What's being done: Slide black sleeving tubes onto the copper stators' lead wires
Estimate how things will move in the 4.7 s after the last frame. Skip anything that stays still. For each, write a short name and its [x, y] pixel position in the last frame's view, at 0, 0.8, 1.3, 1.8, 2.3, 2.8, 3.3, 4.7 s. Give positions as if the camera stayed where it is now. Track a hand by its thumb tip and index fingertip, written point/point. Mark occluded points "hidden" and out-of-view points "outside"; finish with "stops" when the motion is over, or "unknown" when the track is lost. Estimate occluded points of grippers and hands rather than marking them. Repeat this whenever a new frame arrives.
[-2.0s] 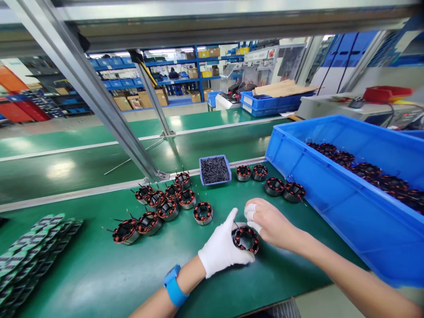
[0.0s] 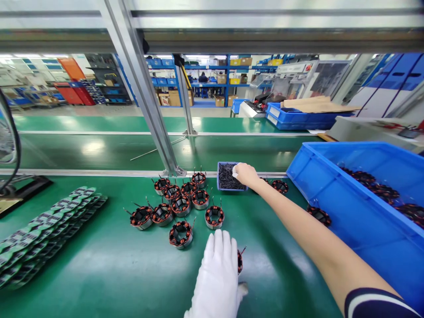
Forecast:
black sleeving tubes: hidden hidden hidden hidden [247, 221] [243, 244] [242, 248] hidden
left hand: [249, 288]/[237, 241] [249, 245]/[242, 258] [256, 271]/[244, 241] [237, 288]/[242, 252] [236, 284]/[241, 246] [236, 281]/[242, 245] [236, 281]/[239, 245] [234, 283]/[224, 231]
right hand: [233, 174]/[236, 174] [233, 176]/[234, 174] [233, 176]/[234, 174] [237, 172]/[233, 170] [245, 213]/[243, 214] [245, 237]/[244, 237] [238, 244]/[245, 249] [240, 247]/[242, 255]

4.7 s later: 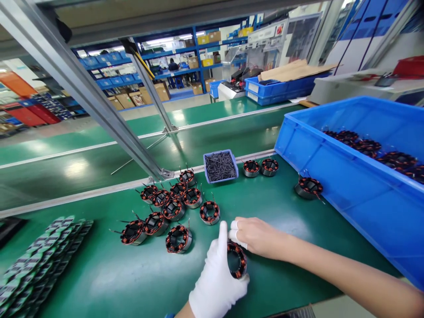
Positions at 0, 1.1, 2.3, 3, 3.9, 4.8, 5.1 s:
copper-wound stator: [234, 261] [237, 262] [241, 267] [249, 252] [244, 240] [234, 199] [234, 199]
copper-wound stator: [269, 167] [269, 167] [269, 167] [269, 167] [269, 167] [269, 166] [269, 218]
left hand: [239, 274]/[221, 225] [231, 242]/[236, 243] [225, 248]/[240, 237] [255, 246]/[254, 241] [251, 247]/[228, 208] [250, 240]/[258, 221] [262, 263]/[273, 233]
right hand: [239, 237]/[242, 245] [246, 252]/[236, 246] [248, 250]/[238, 252] [263, 242]/[262, 248] [248, 217]/[247, 220] [273, 174]/[271, 171] [290, 226]/[286, 235]

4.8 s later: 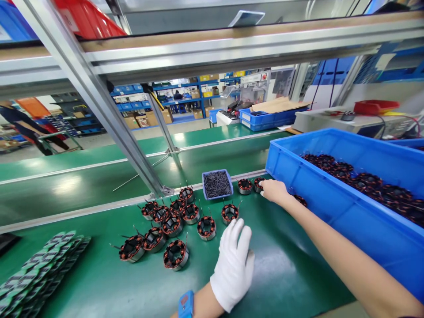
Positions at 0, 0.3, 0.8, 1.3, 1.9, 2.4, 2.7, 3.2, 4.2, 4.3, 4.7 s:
copper-wound stator: [260, 185] [262, 233] [236, 285] [227, 283] [220, 275] stops
black sleeving tubes: hidden hidden hidden hidden hidden [230, 250] [230, 251] [230, 250] [236, 241] [237, 243] [242, 247]
left hand: [244, 253]/[249, 232] [255, 275]/[262, 242] [249, 293]/[241, 261] [242, 304]/[235, 252] [238, 300]/[229, 254] [233, 283]/[233, 261] [232, 282]/[233, 262] stops
right hand: [264, 192]/[262, 189] [280, 240]/[277, 249] [223, 184]/[222, 185] [218, 184]/[221, 184] [222, 181]/[220, 182] [231, 245]/[233, 244] [231, 247]/[233, 248] [234, 250]/[232, 251] [232, 245]/[235, 252] [233, 245]/[231, 253] [233, 251]/[233, 252]

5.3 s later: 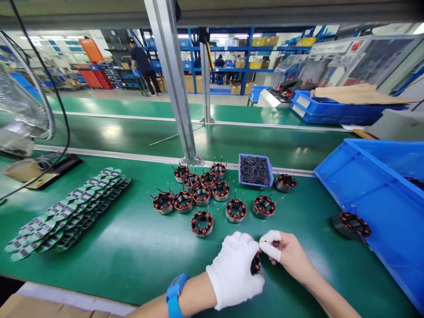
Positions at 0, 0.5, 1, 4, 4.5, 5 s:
copper-wound stator: [250, 262] [251, 260] [251, 258] [244, 270] [249, 265] [252, 268]
left hand: [260, 276]/[257, 259] [259, 273]/[262, 259] [255, 268]/[263, 251] [246, 252]/[248, 250] [247, 246]/[249, 249] [244, 245]/[248, 251]

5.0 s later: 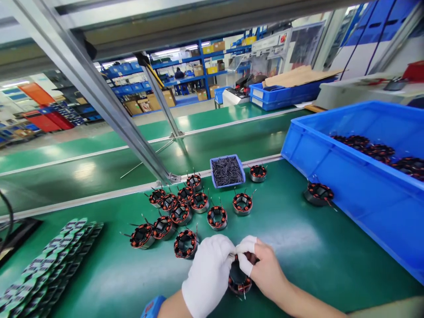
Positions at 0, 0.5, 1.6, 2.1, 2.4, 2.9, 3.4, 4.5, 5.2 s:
copper-wound stator: [240, 275] [240, 275] [242, 277] [251, 259] [259, 260] [255, 257] [256, 256] [255, 253] [249, 255]
left hand: [229, 254]/[234, 258] [230, 253]/[235, 256] [227, 258]/[238, 251] [257, 282]/[248, 248] [259, 257]/[257, 242] [245, 238]/[248, 240] [242, 249]/[227, 222] [267, 279]/[241, 221] [258, 286]/[236, 222]
right hand: [242, 256]/[234, 258] [245, 256]/[238, 259] [243, 254]/[238, 258] [276, 256]/[275, 268] [265, 245]/[261, 243] [262, 242]/[259, 244] [263, 241]/[261, 242] [272, 213]/[270, 211] [258, 231]/[258, 237]

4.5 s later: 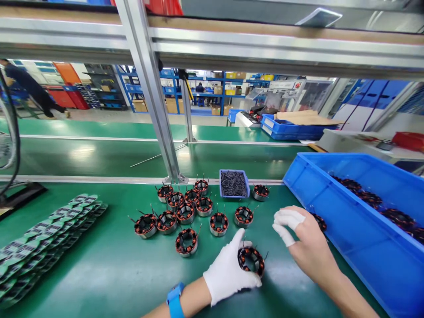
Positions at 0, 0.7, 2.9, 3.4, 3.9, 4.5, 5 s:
copper-wound stator: [251, 262] [245, 263] hidden hidden hidden [244, 283] [237, 277]
left hand: [260, 288]/[242, 230] [251, 293]/[237, 231] unknown
right hand: [275, 225]/[274, 223] [257, 242]/[256, 248] unknown

